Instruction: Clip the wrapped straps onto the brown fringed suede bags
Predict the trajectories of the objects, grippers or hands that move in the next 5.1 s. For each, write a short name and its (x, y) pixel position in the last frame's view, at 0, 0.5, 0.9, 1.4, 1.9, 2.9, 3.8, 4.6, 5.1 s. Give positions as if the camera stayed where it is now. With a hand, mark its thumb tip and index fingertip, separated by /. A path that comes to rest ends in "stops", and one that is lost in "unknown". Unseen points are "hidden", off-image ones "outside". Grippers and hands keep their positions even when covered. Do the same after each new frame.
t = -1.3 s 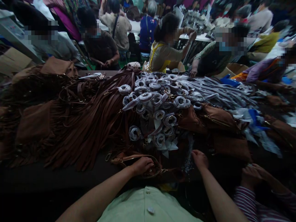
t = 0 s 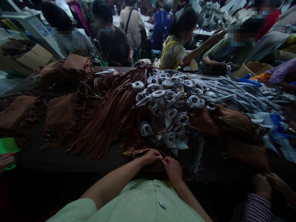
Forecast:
coiled strap in white wrapping: (146, 129) (146, 129) (146, 129) (146, 127) (148, 139) (147, 141) (150, 138) stops
left hand: (163, 158)/(163, 160) (162, 155)/(162, 157) (162, 153)/(162, 154) (155, 137)/(154, 139) (161, 151)/(162, 150) (162, 148)/(162, 148) (165, 146)/(165, 146) (165, 149)/(165, 146) (165, 150)/(165, 147)
right hand: (164, 160)/(165, 163) (168, 158)/(164, 159) (163, 156)/(162, 155) (164, 154)/(162, 154) (164, 153)/(162, 154) (164, 153)/(164, 150) (172, 143)/(173, 142) (165, 149)/(166, 149) (165, 149)/(165, 149)

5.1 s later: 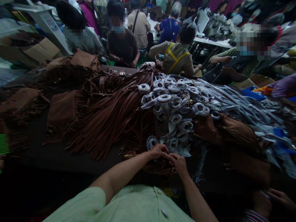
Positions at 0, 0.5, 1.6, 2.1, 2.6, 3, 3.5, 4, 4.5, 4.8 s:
brown fringed suede bag: (156, 165) (156, 166) (154, 167) (151, 169) (153, 167) (155, 166) (153, 168) (156, 170) stops
coiled strap in white wrapping: (152, 143) (152, 143) (155, 145) (161, 151) (160, 155) (155, 163) (152, 164) (157, 164) (162, 165) hidden
left hand: (168, 157)/(168, 153) (168, 158)/(168, 154) (154, 143)/(154, 137) (151, 162)/(150, 151) unknown
right hand: (168, 156)/(168, 155) (167, 157)/(166, 158) (168, 155)/(168, 151) (162, 152)/(163, 144) (161, 160)/(164, 150) (162, 167)/(157, 159) (155, 163)/(155, 157) (141, 159)/(141, 156) (148, 161)/(144, 158) (141, 168)/(142, 160)

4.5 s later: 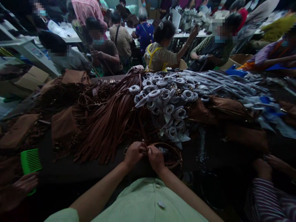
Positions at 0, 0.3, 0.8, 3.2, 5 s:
left hand: (145, 153)/(145, 147) (145, 154)/(145, 154) unknown
right hand: (150, 150)/(147, 149) (146, 158)/(145, 151) (156, 150)/(155, 150) unknown

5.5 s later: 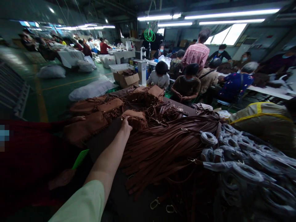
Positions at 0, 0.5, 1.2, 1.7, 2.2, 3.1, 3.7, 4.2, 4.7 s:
brown fringed suede bag: (134, 117) (178, 193) outside outside outside hidden outside outside outside
brown fringed suede bag: (135, 121) (175, 189) outside outside outside outside hidden hidden hidden
left hand: (130, 116)/(131, 116) (172, 206)/(173, 201) (168, 208)/(169, 205) outside outside outside outside outside outside/(167, 214)

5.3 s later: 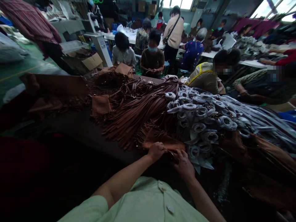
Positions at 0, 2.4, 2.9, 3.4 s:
left hand: (168, 152)/(168, 151) (179, 151)/(181, 151) unknown
right hand: (176, 161)/(179, 150) (180, 157)/(176, 154) (184, 158)/(178, 154) (186, 164)/(181, 159)

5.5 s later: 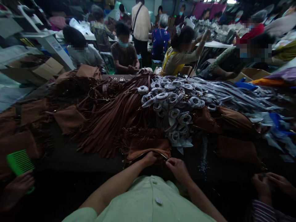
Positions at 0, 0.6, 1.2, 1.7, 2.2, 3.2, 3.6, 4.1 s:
coiled strap in white wrapping: (174, 136) (174, 136) (174, 136) (174, 136) (174, 136) (152, 137) (143, 137) (142, 140)
right hand: (169, 161)/(168, 163) (164, 160)/(163, 163) (164, 158)/(162, 158) (162, 154)/(161, 153) (163, 148)/(161, 149) stops

